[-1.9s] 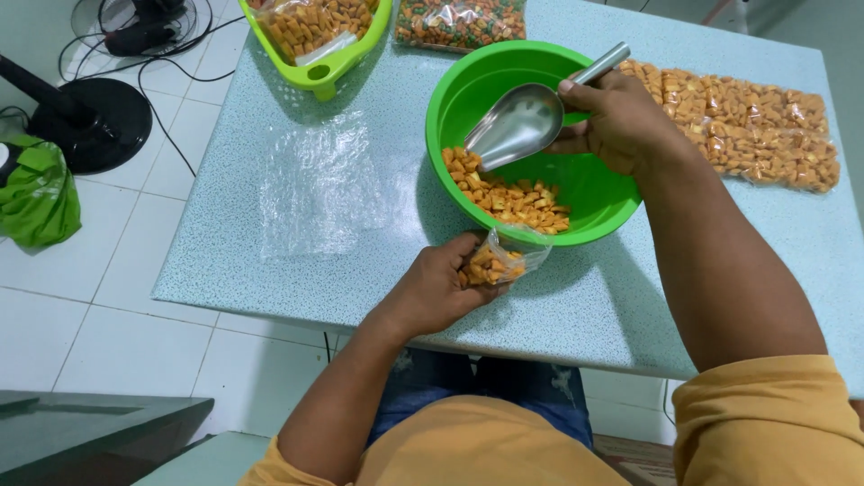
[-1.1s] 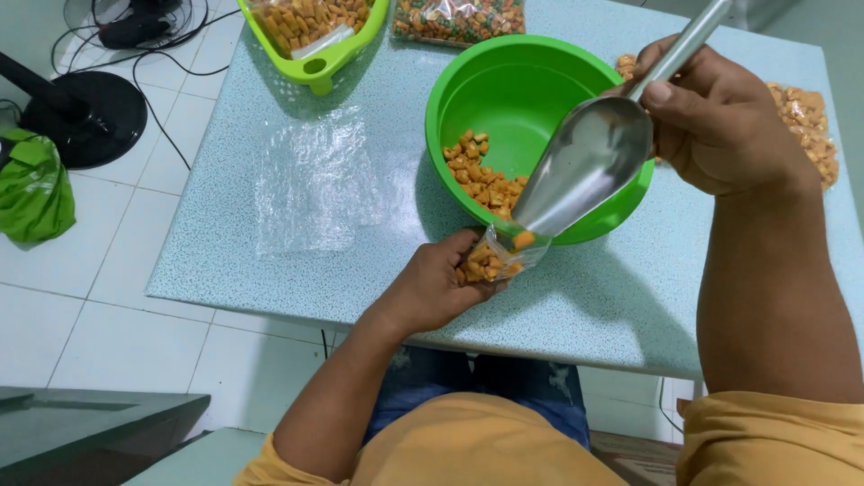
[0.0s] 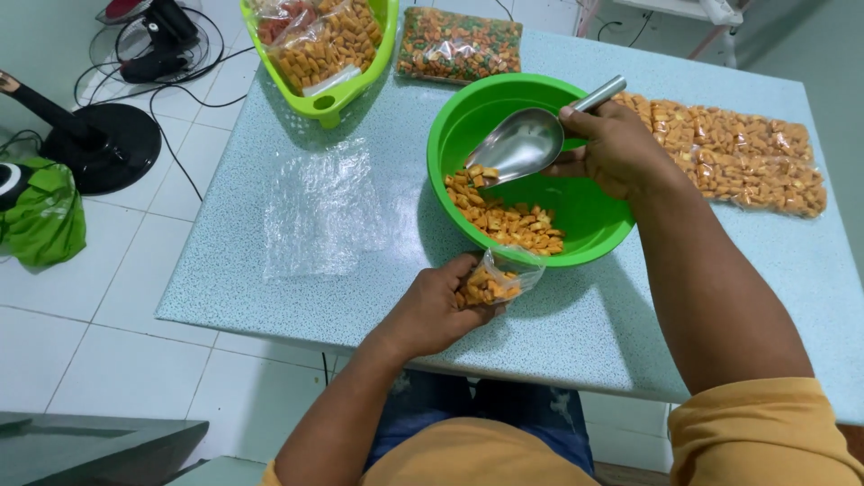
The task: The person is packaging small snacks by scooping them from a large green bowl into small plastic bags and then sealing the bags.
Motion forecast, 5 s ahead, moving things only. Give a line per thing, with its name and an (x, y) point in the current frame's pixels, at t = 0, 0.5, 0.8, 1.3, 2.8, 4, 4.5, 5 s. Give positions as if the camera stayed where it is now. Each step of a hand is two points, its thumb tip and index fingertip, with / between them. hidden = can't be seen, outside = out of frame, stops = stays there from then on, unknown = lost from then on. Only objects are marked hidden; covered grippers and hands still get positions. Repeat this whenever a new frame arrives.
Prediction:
metal scoop: (527, 140) (581, 159) (589, 173) (537, 143) (581, 166) (527, 184) stops
small clear bag of orange snacks: (495, 282) (496, 281) (496, 280) (494, 282) (496, 284) (539, 326) (540, 343) (543, 328)
left hand: (498, 306)/(492, 274) (499, 310)/(494, 274) (499, 312)/(495, 273) (497, 311)/(493, 276) (498, 314)/(495, 282) (549, 352)/(558, 316) (548, 372)/(550, 351) (550, 357)/(558, 329)
right hand: (564, 112)/(566, 112) (627, 115)/(618, 117) (648, 127)/(643, 111) (573, 110)/(579, 107) (617, 155)/(631, 131) (555, 349)/(556, 348) (559, 337)/(549, 347) (581, 346)/(589, 302)

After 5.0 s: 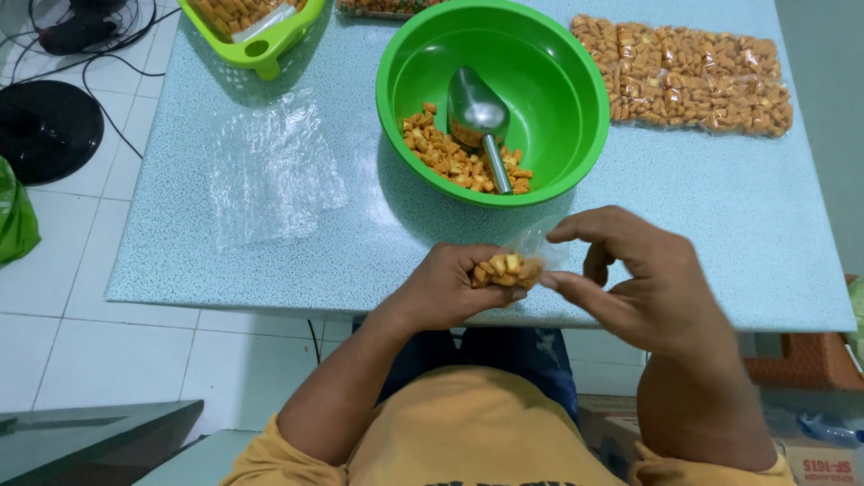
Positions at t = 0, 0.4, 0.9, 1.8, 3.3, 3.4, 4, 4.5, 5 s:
small clear bag of orange snacks: (510, 269) (513, 271) (512, 267) (512, 271) (516, 258) (528, 259) (579, 207) (564, 136) (577, 159)
left hand: (521, 298)/(527, 270) (522, 301)/(529, 271) (521, 295)/(523, 277) (521, 300)/(526, 276) (524, 245)/(523, 236) (534, 233)/(534, 228) (552, 169)/(594, 172) (510, 111)/(552, 101) (529, 143)/(560, 136)
right hand: (547, 282)/(552, 236) (575, 284)/(577, 273) (566, 259)/(593, 204) (623, 276)/(586, 229) (612, 212)/(629, 182) (623, 230)/(637, 203) (582, 244)/(590, 223) (571, 251)/(581, 228) (567, 255)/(586, 226)

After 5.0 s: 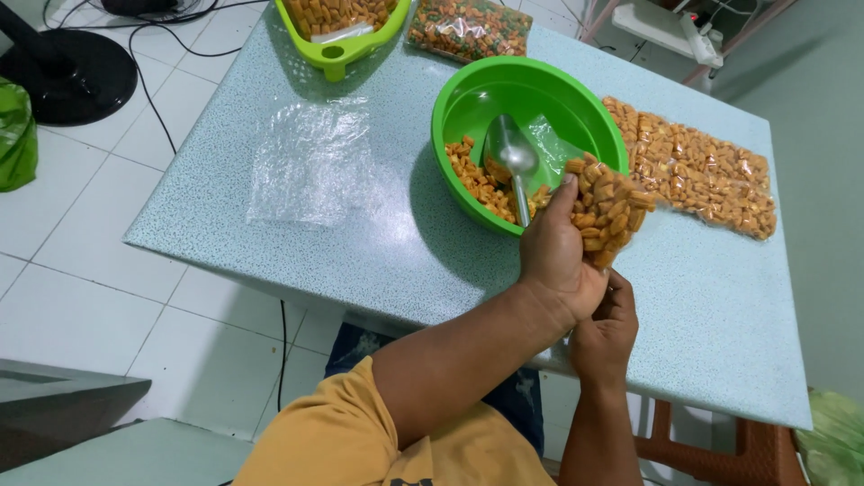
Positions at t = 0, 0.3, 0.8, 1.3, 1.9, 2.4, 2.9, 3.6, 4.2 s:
small clear bag of orange snacks: (605, 207) (603, 253) (598, 220) (592, 251) (601, 231) (599, 196) (592, 195) (606, 274) (606, 300)
left hand: (567, 183)/(593, 184) (597, 218)/(604, 226) (567, 191)/(593, 197) (580, 211)/(586, 224) (556, 203)/(588, 197) (563, 173)/(593, 147) (535, 163)/(568, 138) (623, 269)/(637, 243) (613, 277)/(619, 265)
right hand: (576, 293)/(597, 270) (576, 294)/(583, 275) (576, 284)/(588, 264) (654, 237)/(632, 209) (571, 180)/(582, 187) (555, 156)/(571, 152) (554, 148)/(574, 151) (638, 250)/(638, 248) (635, 277)/(635, 279)

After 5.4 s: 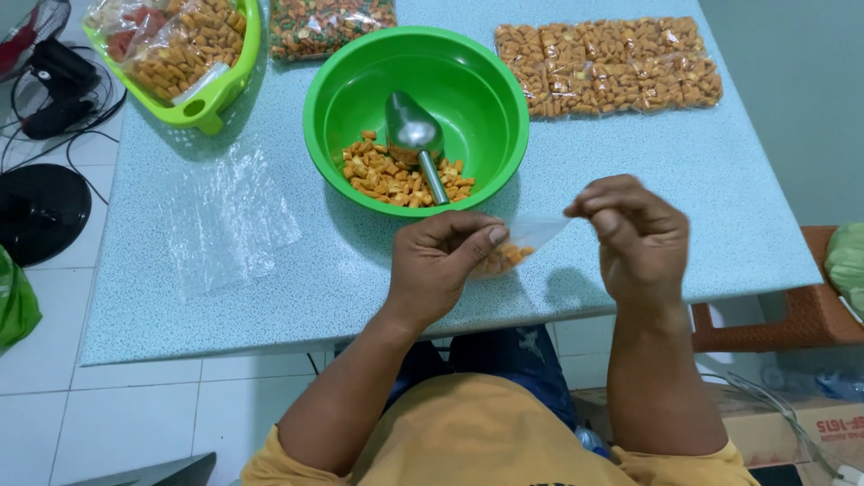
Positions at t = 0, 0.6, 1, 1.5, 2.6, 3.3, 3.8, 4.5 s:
small clear bag of orange snacks: (506, 252) (503, 255) (514, 257) (541, 266) (502, 246) (503, 257) (498, 263) (483, 313)
left hand: (495, 228)/(498, 216) (517, 263)/(516, 222) (529, 267)/(531, 235) (515, 245)/(522, 234) (492, 298)/(504, 294) (479, 252)/(488, 248) (470, 254)/(474, 249) (459, 299)/(463, 300)
right hand: (601, 213)/(591, 205) (541, 235)/(537, 226) (568, 271)/(576, 191) (571, 244)/(565, 248) (540, 288)/(534, 282) (541, 264)/(530, 268) (541, 264)/(554, 239) (476, 336)/(472, 304)

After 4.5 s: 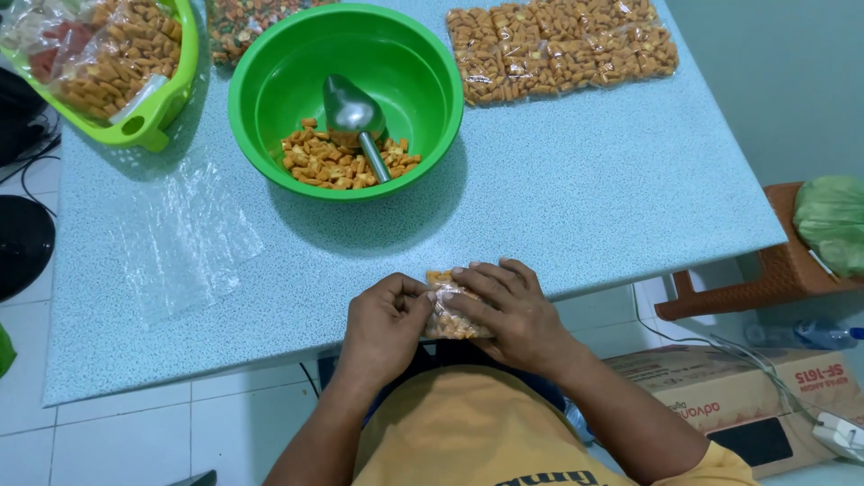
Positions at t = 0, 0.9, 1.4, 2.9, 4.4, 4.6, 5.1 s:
small clear bag of orange snacks: (455, 306) (475, 267) (472, 263) (475, 33) (469, 23) stops
left hand: (429, 295)/(433, 295) (453, 293)/(453, 263) (464, 275)/(461, 253) (487, 242)/(488, 234) stops
right hand: (450, 330)/(442, 299) (479, 295)/(467, 261) (468, 289)/(463, 263) (467, 17)/(479, 38) (451, 63)/(458, 25) (463, 12)/outside (474, 75)/(474, 57)

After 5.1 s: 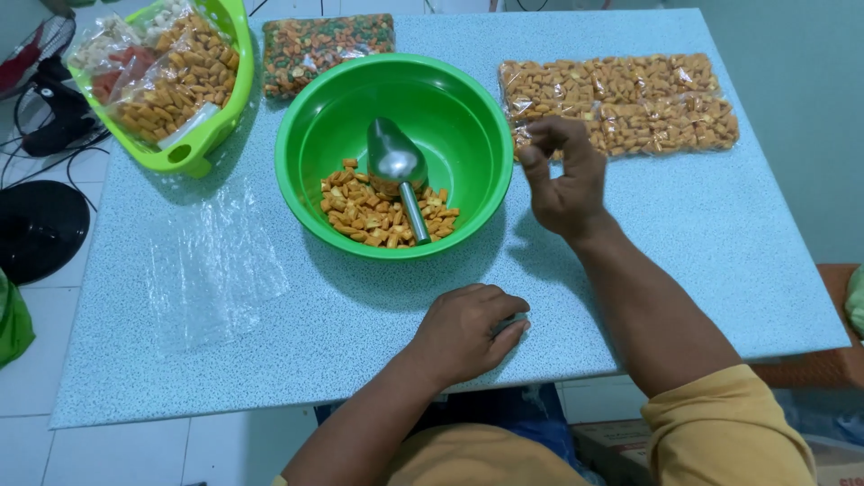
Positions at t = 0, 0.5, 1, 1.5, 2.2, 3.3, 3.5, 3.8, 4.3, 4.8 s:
empty clear plastic bag: hidden (182, 311) (182, 311) (240, 270) (215, 304) (364, 95) (342, 84) (319, 102) (307, 94) (320, 105)
left hand: (525, 319)/(528, 308) (364, 288)/(349, 263) (292, 297)/(273, 276) (269, 298)/(238, 268) (227, 312)/(198, 295) (299, 20)/(345, 8) (334, 51)/(326, 0) (311, 66)/outside (337, 80)/(325, 23) (384, 110)/(365, 49)
right hand: (529, 149)/(530, 129) (522, 159)/(529, 148) (517, 159)/(524, 142) (517, 160)/(519, 140) (516, 157)/(523, 134) (452, 95)/(457, 107) (434, 97)/(444, 118) (425, 101)/(438, 127) (416, 78)/(433, 22) (415, 94)/(417, 97)

